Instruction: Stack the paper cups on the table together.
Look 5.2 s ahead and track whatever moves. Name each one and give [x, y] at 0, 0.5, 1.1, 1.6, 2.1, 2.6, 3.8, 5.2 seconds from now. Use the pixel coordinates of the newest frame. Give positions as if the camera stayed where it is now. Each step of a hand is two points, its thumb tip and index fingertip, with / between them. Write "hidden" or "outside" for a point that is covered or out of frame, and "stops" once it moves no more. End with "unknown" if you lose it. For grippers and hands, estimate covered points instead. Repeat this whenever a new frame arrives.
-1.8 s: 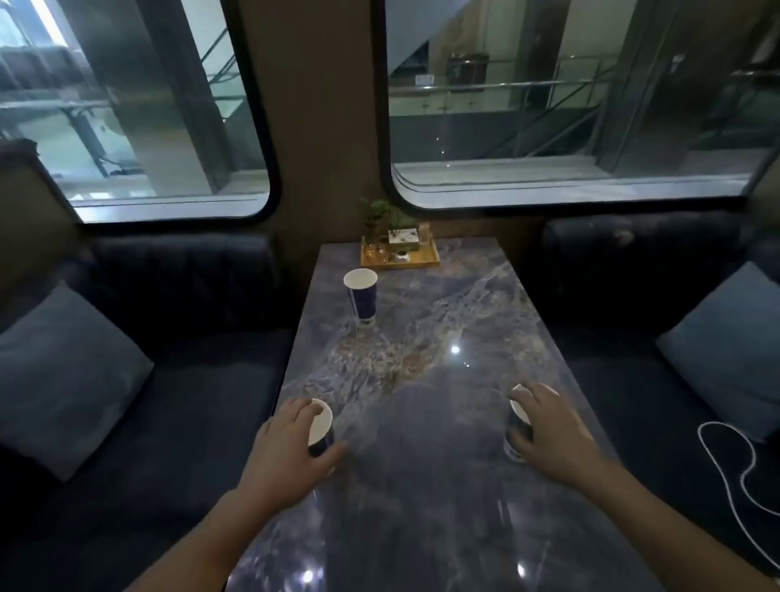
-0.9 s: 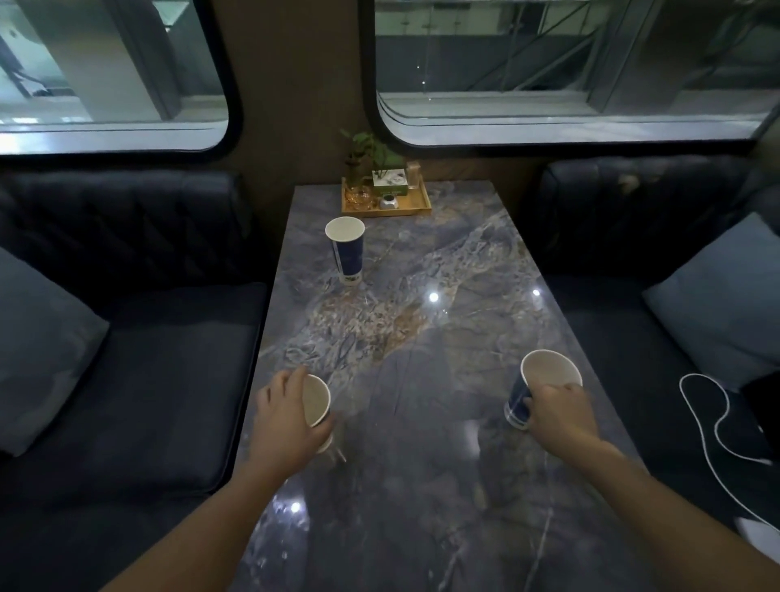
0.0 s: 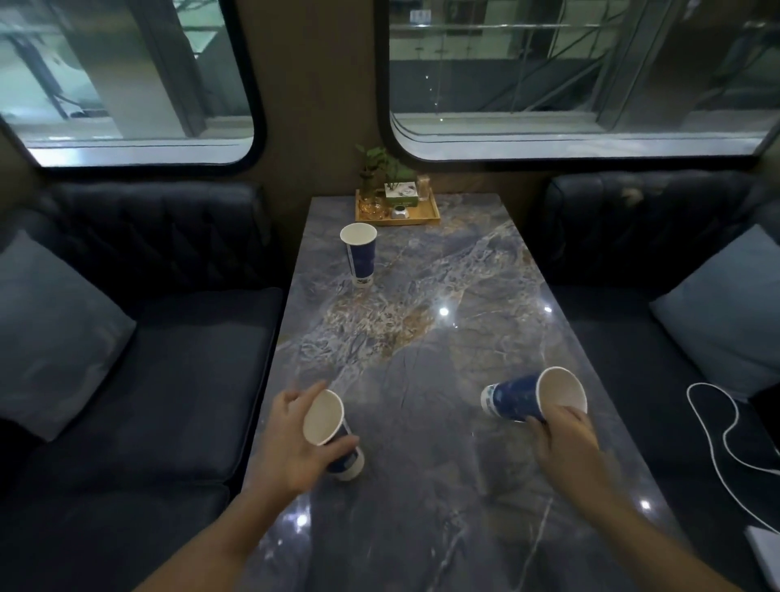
blue and white paper cup: [334, 435] [355, 481] [370, 548] [381, 514] [376, 530] [386, 545] [319, 385] [295, 453]
blue and white paper cup: [533, 397] [522, 440] [547, 467] [550, 488] [466, 533] [427, 522] [322, 357] [304, 420]
blue and white paper cup: [360, 251] [360, 251] [360, 251] [360, 251] [360, 251] [360, 251] [360, 251] [384, 327]
left hand: [357, 441]/[329, 382] [378, 494]/[314, 438] [405, 534]/[360, 470] [421, 586]/[372, 482] outside/[411, 487] [442, 570]/[424, 486] [347, 392]/[315, 355] [332, 476]/[301, 418]
right hand: [534, 424]/[532, 420] [535, 477]/[538, 482] [574, 522]/[575, 494] [609, 552]/[617, 540] [505, 570]/[492, 563] [401, 572]/[423, 587] [360, 300]/[353, 294] [394, 349]/[386, 351]

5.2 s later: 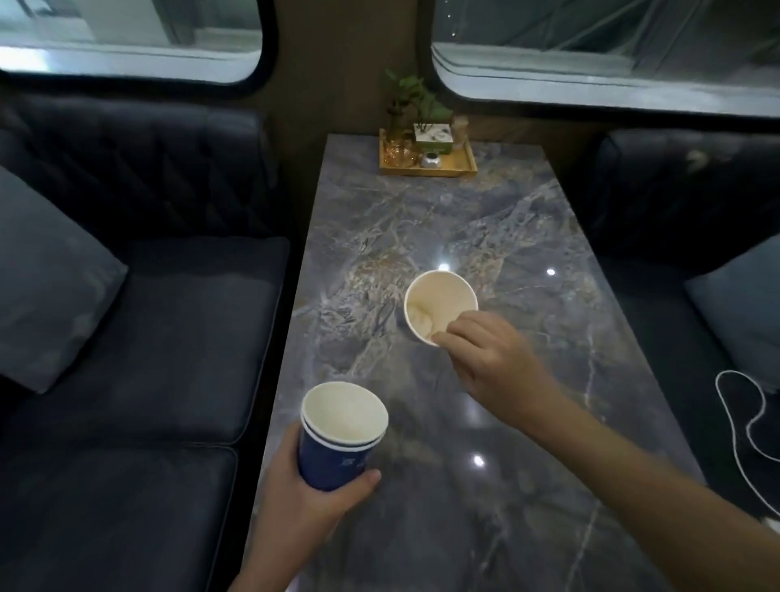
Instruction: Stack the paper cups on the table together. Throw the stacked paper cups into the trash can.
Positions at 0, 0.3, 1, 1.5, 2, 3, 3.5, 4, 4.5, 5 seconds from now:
blue and white paper cup: [333, 458] [358, 563] outside outside outside outside hidden hidden hidden hidden
blue and white paper cup: [344, 420] [379, 520] outside outside outside outside hidden hidden hidden hidden
blue and white paper cup: [436, 309] [501, 404] [584, 576] outside outside outside hidden hidden hidden hidden
left hand: [379, 490]/[341, 419] outside/[364, 520] outside/[408, 587] outside outside outside unknown
right hand: [455, 341]/[443, 341] [529, 457]/[511, 446] outside outside outside unknown

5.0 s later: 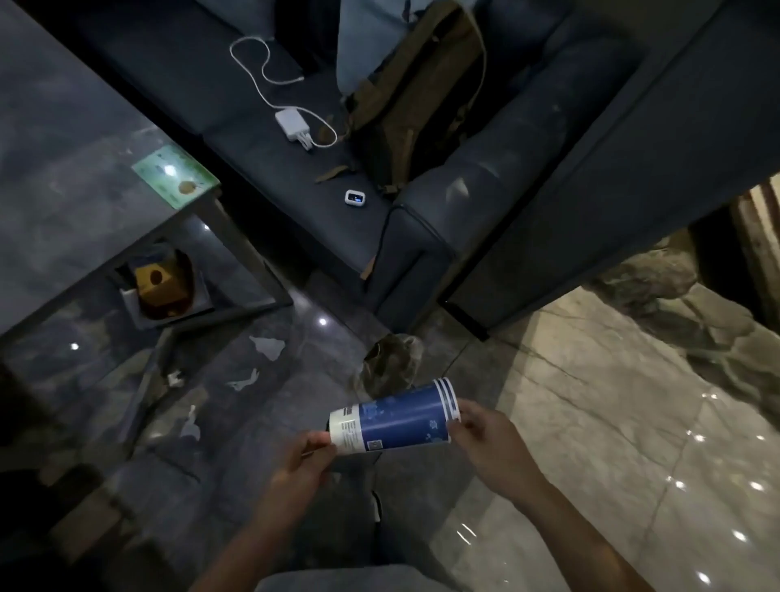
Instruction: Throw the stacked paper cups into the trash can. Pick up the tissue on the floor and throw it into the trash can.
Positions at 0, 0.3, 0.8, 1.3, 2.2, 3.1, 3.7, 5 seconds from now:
blue and white paper cup: [389, 421] [374, 377] [386, 360] [385, 364] [373, 368] hidden hidden hidden
blue and white paper cup: [446, 406] [421, 359] [413, 335] [401, 342] [371, 376] hidden hidden hidden
blue and white paper cup: [453, 403] [427, 356] [415, 331] [401, 338] [368, 381] hidden hidden hidden
twisted white tissue: [190, 426] [190, 426] [190, 426] [190, 426] [190, 426] [190, 426] [190, 426] [187, 407]
thin white tissue scrap: [244, 382] [244, 382] [244, 382] [244, 382] [244, 382] [244, 382] [244, 382] [223, 374]
left hand: [332, 454]/[333, 447] [331, 415]/[336, 406] [367, 394]/[367, 384] [376, 386]/[376, 383] [358, 406]/[359, 402] [241, 445]/[231, 442] [197, 426]/[194, 426] [187, 404]/[189, 406]
right hand: [449, 423]/[437, 407] [422, 375]/[411, 363] [419, 343]/[412, 341] [404, 343]/[402, 345] [399, 358]/[394, 358] [275, 402]/[272, 394] [229, 402]/[229, 397] [234, 378]/[238, 373]

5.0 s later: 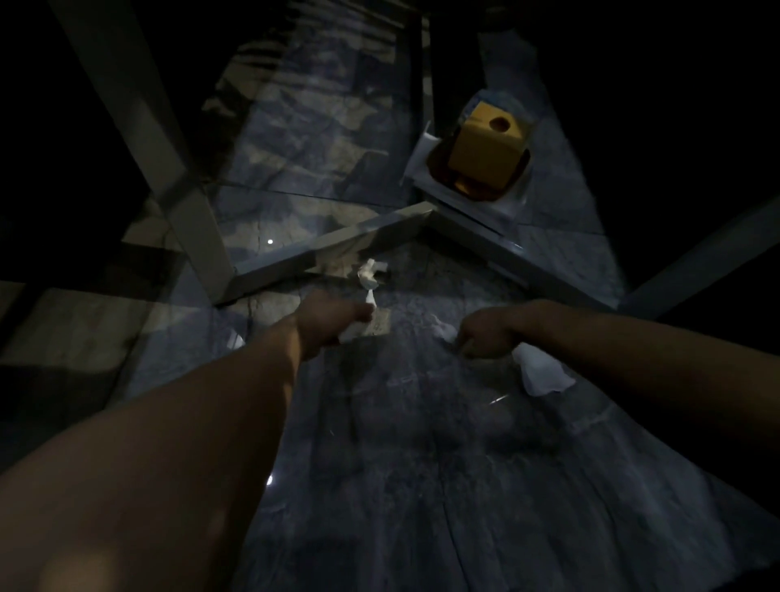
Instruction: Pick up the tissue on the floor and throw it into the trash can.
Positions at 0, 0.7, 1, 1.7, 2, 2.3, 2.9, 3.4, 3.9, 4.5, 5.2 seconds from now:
twisted white tissue: [361, 317] [388, 311] [373, 311] [378, 298] hidden hidden hidden hidden hidden hidden [400, 306]
thin white tissue scrap: [445, 330] [440, 320] [409, 277] [394, 294] [364, 285] hidden hidden hidden hidden hidden [401, 305]
large flat white tissue: [542, 371] [542, 371] [542, 371] [542, 371] [542, 371] [542, 371] [542, 371] [542, 371] [509, 332] [509, 358] [485, 273]
left hand: [374, 311]/[367, 319] [383, 300]/[397, 302] [385, 295]/[393, 296] [365, 252]/[420, 263] [350, 253]/[394, 257] [362, 251]/[375, 267] [400, 263]/[400, 286] [416, 272]/[411, 287] [409, 268]/[402, 282] [401, 268]/[394, 280] [401, 278]/[404, 288]
right hand: [463, 352]/[466, 354] [454, 314]/[448, 313] [433, 275]/[424, 274] [373, 295]/[383, 294] [398, 327]/[367, 295] [429, 327]/[389, 301] [519, 330]/[506, 288] [520, 405]/[515, 362] [513, 409]/[522, 344] [501, 376]/[522, 348] [481, 287]/[494, 282]

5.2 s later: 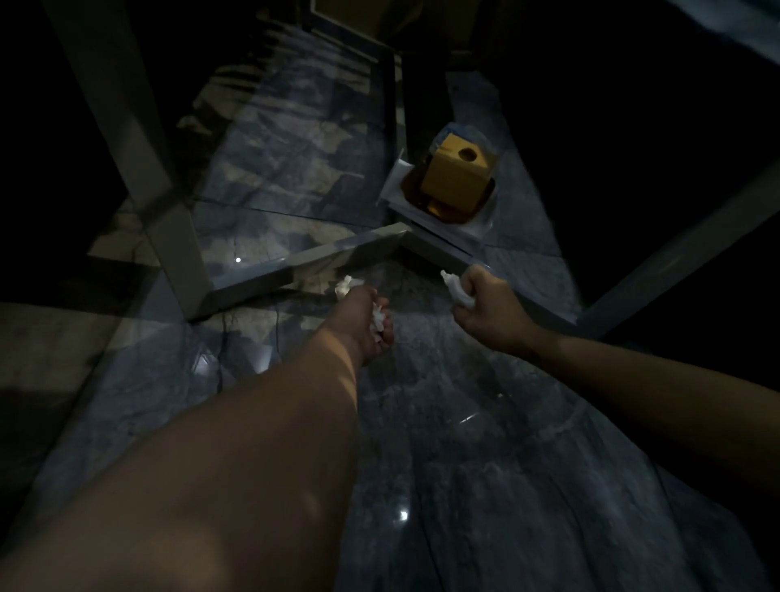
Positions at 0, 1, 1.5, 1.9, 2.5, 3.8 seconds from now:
twisted white tissue: [379, 320] [305, 320] [286, 332] [309, 355] outside outside
thin white tissue scrap: [379, 320] [305, 320] [288, 335] [311, 358] outside outside
large flat white tissue: [458, 289] hidden hidden hidden outside hidden
small crumpled white tissue: [347, 287] [347, 287] [327, 302] [367, 323] outside outside
left hand: [380, 293]/[383, 302] [302, 298]/[297, 299] [287, 312]/[284, 318] [307, 334]/[307, 340] outside outside
right hand: [455, 302]/[467, 297] [372, 267]/[368, 285] [325, 311]/[321, 296] [367, 324]/[363, 326] outside outside

